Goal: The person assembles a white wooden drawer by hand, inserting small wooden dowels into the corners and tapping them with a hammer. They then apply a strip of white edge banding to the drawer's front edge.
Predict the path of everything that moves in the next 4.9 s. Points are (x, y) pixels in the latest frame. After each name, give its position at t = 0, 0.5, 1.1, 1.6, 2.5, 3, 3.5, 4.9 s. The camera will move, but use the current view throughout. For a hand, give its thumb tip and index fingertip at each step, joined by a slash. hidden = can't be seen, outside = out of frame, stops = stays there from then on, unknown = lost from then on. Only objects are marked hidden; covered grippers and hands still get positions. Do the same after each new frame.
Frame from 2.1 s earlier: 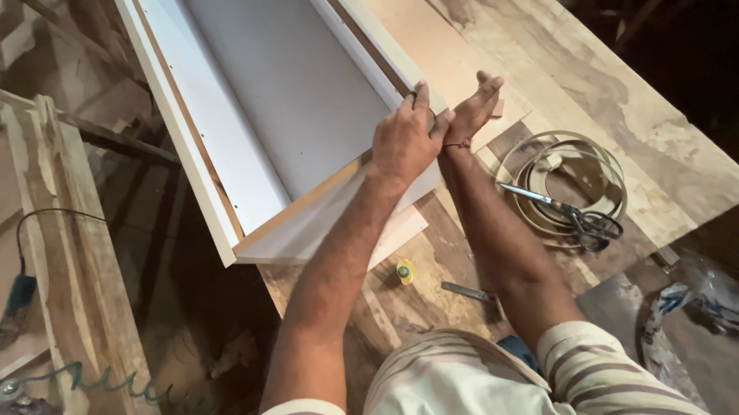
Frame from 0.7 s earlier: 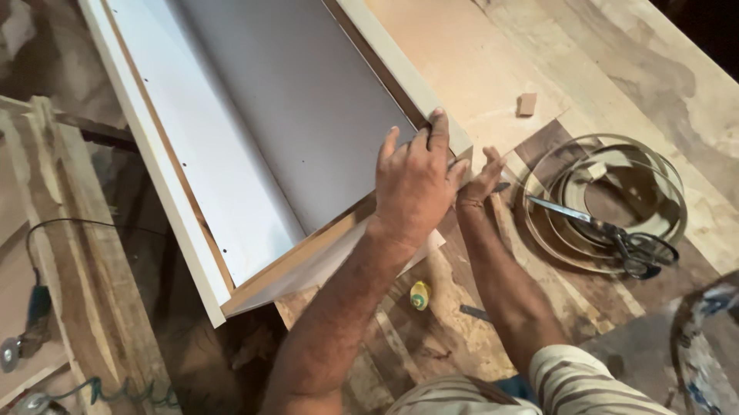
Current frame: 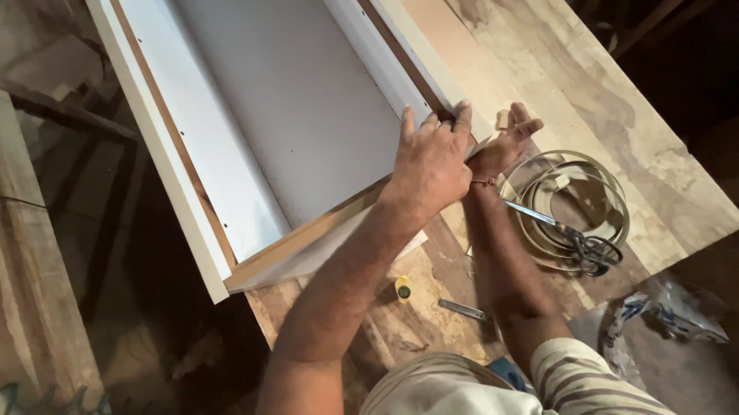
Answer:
long cream edge banding strip: (562, 211) (562, 211) (562, 211) (562, 211) (562, 211) (562, 211) (562, 211) (542, 213)
left hand: (457, 168)/(461, 103) (460, 164)/(462, 103) (496, 161)/(468, 106) (480, 156)/(462, 106) (479, 169)/(466, 135) (402, 402)/(396, 395) outside/(378, 409) outside
right hand: (540, 130)/(517, 107) (543, 134)/(517, 101) (488, 148)/(476, 144) (464, 171)/(462, 164) (505, 245)/(512, 243) (505, 290)/(506, 286) (506, 305)/(502, 297) (593, 214)/(611, 221)

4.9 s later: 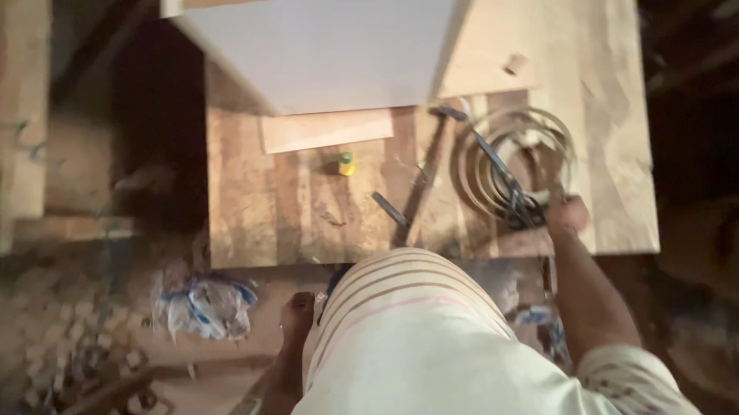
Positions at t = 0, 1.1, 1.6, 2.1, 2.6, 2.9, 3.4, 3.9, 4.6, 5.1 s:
long cream edge banding strip: (514, 165) (672, 126) (573, 190) (563, 170) (571, 178) (589, 160) (589, 202) (584, 272) (609, 226) (544, 193)
left hand: (313, 290)/(311, 290) (351, 257)/(348, 255) (347, 260)/(345, 258) (336, 269)/(331, 269) (349, 275)/(346, 272) (354, 278)/(351, 275) (434, 269)/(430, 218) (488, 226)/(493, 212) (404, 231)/(400, 214) (348, 267)/(336, 265)
right hand: (552, 177)/(564, 195) (686, 173)/(699, 176) (618, 184)/(623, 183) (533, 154)/(541, 149) (502, 166)/(516, 164) (584, 156)/(580, 158) (555, 270)/(566, 252) (504, 327)/(507, 307) (618, 257)/(632, 247) unknown

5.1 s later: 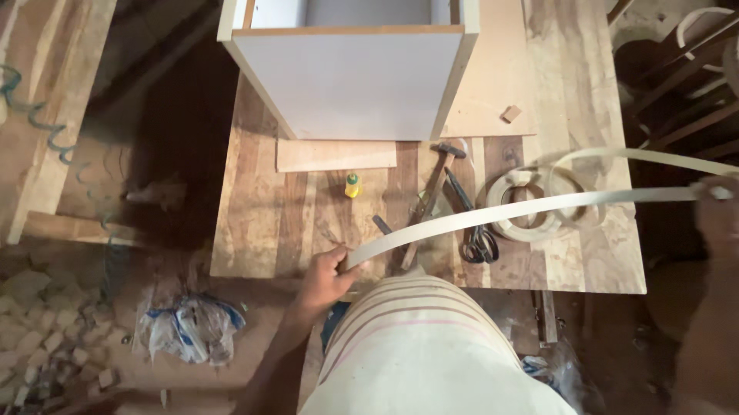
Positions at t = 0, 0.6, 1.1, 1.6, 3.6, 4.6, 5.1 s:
long cream edge banding strip: (554, 202) (582, 274) (512, 190) (519, 157) (539, 125) (488, 156) (453, 114)
left hand: (365, 262)/(352, 260) (400, 261)/(392, 242) (328, 258)/(328, 266) (319, 242)/(324, 243) (399, 216)/(398, 214) (363, 115)/(364, 107) (357, 128)/(361, 128)

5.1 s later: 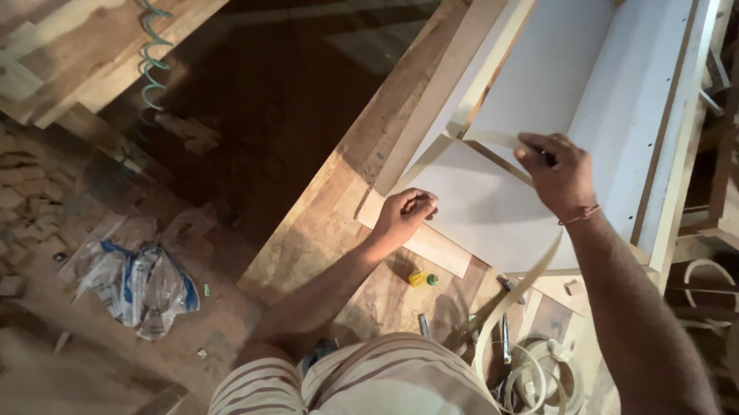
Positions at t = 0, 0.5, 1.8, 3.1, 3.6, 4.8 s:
long cream edge banding strip: (543, 263) (542, 254) (545, 251) (581, 230) (598, 214) (626, 254)
left hand: (434, 202)/(435, 201) (488, 197)/(485, 163) (493, 195)/(487, 154) (494, 189)/(487, 140) (489, 187)/(483, 136) (489, 199)/(483, 148)
right hand: (517, 151)/(522, 136) (507, 171)/(511, 152) (509, 174)/(514, 156) (587, 211)/(598, 196) (607, 231)/(616, 212) (654, 269)/(655, 264)

